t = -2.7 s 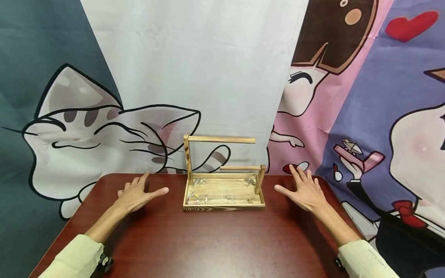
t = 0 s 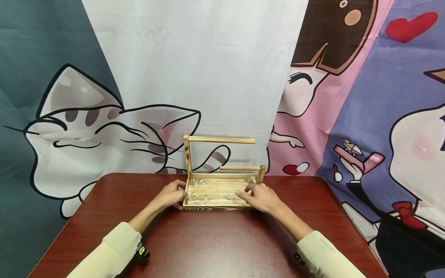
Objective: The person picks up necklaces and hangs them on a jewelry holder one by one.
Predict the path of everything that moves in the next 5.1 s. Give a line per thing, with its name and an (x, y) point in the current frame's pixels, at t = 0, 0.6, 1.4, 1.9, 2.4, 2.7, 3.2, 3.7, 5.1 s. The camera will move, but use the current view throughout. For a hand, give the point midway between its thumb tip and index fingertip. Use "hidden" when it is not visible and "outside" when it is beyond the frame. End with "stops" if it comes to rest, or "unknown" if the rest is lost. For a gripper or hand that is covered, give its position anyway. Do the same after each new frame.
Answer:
right hand: (240, 194) (235, 196) (233, 196) (235, 197) (232, 199) (230, 196) (225, 197) (226, 199) (226, 192)

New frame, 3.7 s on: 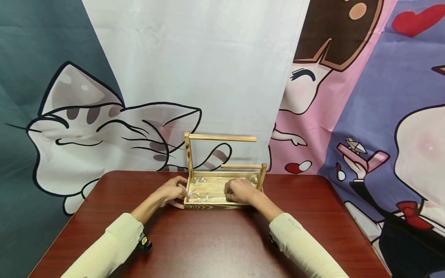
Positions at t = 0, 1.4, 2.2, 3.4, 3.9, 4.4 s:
thin silver chain necklace: (228, 196) (228, 194) (230, 186) (236, 177) (239, 172) (243, 165)
right hand: (228, 197) (227, 190) (230, 175) (237, 157) (241, 148) (245, 139)

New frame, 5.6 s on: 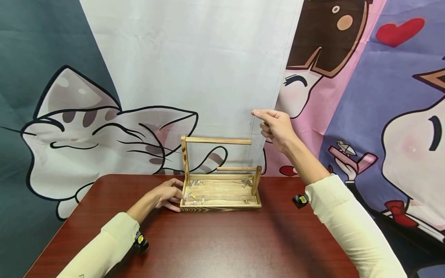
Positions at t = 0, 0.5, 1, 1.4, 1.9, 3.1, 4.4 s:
thin silver chain necklace: (250, 142) (256, 135) (255, 139) (252, 144) (247, 147) (234, 151) (216, 154)
right hand: (254, 112) (259, 104) (259, 111) (254, 116) (248, 119) (233, 124) (214, 130)

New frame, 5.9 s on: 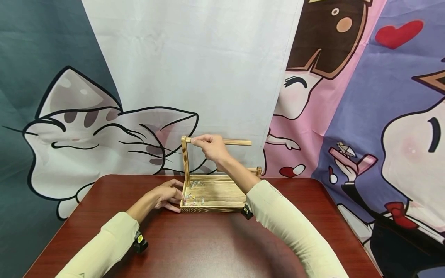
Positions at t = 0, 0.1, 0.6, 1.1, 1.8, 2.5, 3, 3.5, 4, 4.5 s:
right hand: (189, 141) (188, 142) (188, 145) (191, 148) (194, 155) (194, 162) (192, 168) (192, 176) (192, 186) (189, 196)

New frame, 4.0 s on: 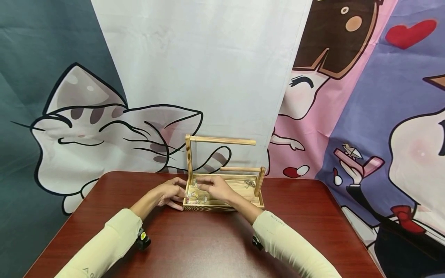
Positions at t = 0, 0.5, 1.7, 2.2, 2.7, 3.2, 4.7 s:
necklace with pastel beads and pink charms: (197, 198) (197, 198) (195, 198) (195, 197) (198, 197) (203, 195) (214, 193)
right hand: (195, 185) (192, 194) (191, 200) (193, 201) (199, 200) (207, 199) (225, 189)

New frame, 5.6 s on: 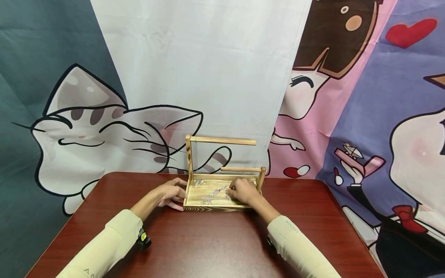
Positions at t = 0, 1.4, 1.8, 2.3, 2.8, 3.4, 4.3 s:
necklace with pastel beads and pink charms: (216, 193) (218, 193) (217, 191) (220, 187) (221, 182) (221, 175) (227, 158)
right hand: (227, 192) (227, 187) (223, 184) (221, 178) (221, 169) (222, 158) (231, 137)

